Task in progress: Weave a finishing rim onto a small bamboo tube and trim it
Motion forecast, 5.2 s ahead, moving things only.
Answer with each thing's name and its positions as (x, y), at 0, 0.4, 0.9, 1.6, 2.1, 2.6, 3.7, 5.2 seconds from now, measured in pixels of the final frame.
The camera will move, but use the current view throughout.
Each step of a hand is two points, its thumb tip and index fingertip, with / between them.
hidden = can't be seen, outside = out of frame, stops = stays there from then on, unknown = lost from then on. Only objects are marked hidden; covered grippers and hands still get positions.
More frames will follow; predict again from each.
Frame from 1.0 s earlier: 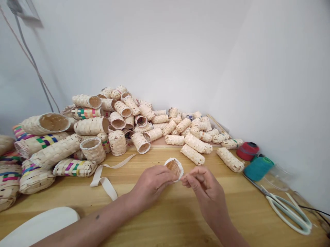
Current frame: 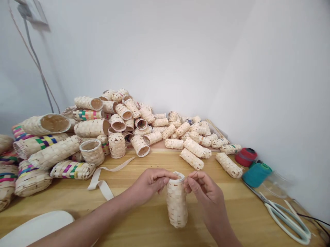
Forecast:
small woven bamboo tube with white rim: (177, 200) (182, 209) (171, 176) (170, 182) (170, 182) (170, 181) (170, 181) (172, 176)
left hand: (173, 179)/(179, 179) (178, 188)/(178, 188) (171, 186)/(172, 190) (171, 180)/(173, 176) (170, 178)/(172, 185) (172, 176)/(174, 182) (170, 176)/(174, 180) (172, 185)/(176, 188)
right hand: (190, 177)/(188, 179) (192, 174)/(191, 176) (193, 180)/(190, 183) (194, 179)/(192, 181) (183, 180)/(178, 181) (185, 184)/(176, 174) (185, 181)/(180, 183) (193, 175)/(190, 178)

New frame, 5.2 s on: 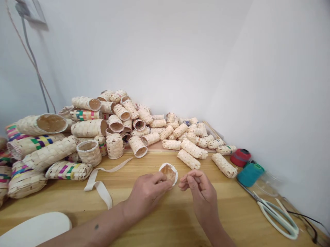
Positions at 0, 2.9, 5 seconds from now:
small woven bamboo tube with white rim: (168, 176) (182, 194) (169, 171)
white-handled scissors: (268, 208) hidden (229, 206)
left hand: (168, 185)/(172, 187) (169, 179)/(165, 183) (155, 164)/(150, 168)

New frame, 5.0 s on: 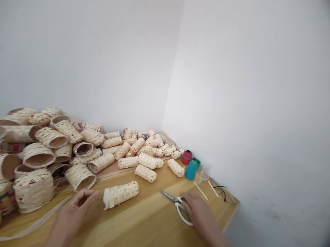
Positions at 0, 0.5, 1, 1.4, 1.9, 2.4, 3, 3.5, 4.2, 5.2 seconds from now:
teal thread spool: (192, 169) (191, 169) (187, 186) (148, 225) (121, 219) (119, 208) (152, 205) (147, 217) (124, 219) (125, 232)
right hand: (186, 200)/(181, 195) (190, 168)/(194, 161) (190, 176)/(181, 177) (151, 203)/(145, 198) (140, 201)/(138, 191) unknown

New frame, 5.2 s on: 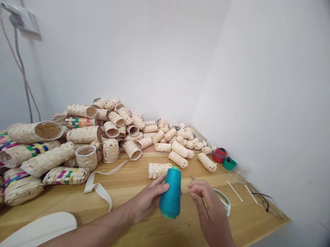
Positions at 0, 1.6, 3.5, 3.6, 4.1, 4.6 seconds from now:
teal thread spool: (171, 193) (184, 182) (184, 190) (184, 191) (183, 203) (197, 223)
left hand: (170, 185)/(173, 173) (177, 196)/(179, 182) (177, 193)/(176, 193) (174, 188)/(173, 197) (165, 173)/(163, 180) (175, 171)/(169, 180)
right hand: (193, 191)/(190, 197) (192, 173)/(178, 173) (193, 180)/(176, 181) (193, 181)/(177, 180) (183, 189)/(175, 185) (202, 232)/(186, 217)

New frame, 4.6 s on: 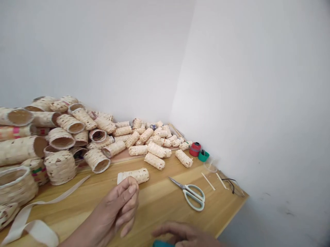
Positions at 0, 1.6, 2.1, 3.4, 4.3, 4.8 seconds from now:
teal thread spool: (163, 244) (203, 165) stops
small plain woven bamboo tube: (184, 158) (186, 152) (167, 157) (166, 173) (166, 172) (163, 168)
right hand: outside/(158, 230) (183, 148)/(184, 142) (177, 154)/(175, 141) (172, 188)/(172, 194) (176, 189)/(171, 196) (173, 186)/(167, 192)

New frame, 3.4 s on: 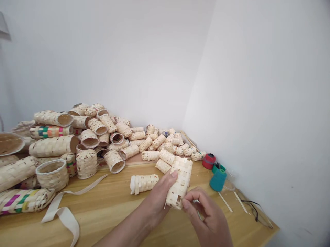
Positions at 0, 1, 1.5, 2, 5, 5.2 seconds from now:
small plain woven bamboo tube: (179, 183) (179, 181) (175, 177) (168, 172) (146, 158) (146, 158)
left hand: (177, 170)/(184, 175) (181, 170)/(183, 167) (181, 169)/(176, 158) (172, 164)/(171, 158) (143, 217)/(145, 212) (140, 220)/(136, 222)
right hand: (184, 200)/(184, 206) (189, 201)/(183, 207) (186, 198)/(179, 204) (182, 205)/(172, 190) unknown

